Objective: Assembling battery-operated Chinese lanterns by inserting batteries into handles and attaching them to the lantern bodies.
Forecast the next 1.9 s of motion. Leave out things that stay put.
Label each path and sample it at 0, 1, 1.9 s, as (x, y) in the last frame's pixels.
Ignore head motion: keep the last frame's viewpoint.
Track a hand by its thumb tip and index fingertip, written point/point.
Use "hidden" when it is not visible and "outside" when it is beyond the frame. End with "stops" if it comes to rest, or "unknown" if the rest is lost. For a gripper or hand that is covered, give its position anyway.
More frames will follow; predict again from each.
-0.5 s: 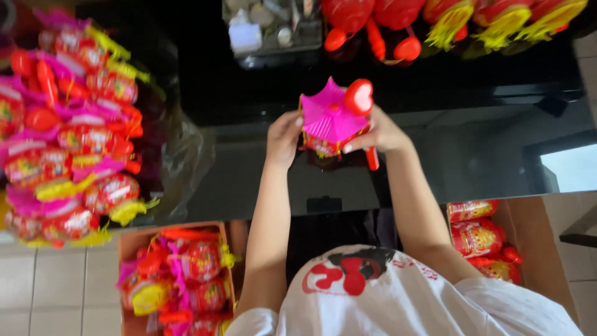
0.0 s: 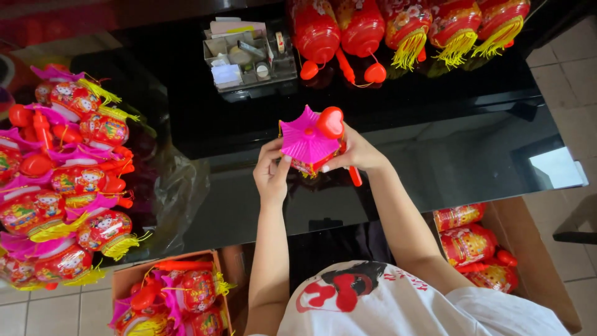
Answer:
left hand: (291, 156)/(289, 152) (284, 145)/(282, 134) (272, 155)/(265, 118)
right hand: (318, 173)/(308, 127) (333, 185)/(328, 99) (326, 169)/(330, 83)

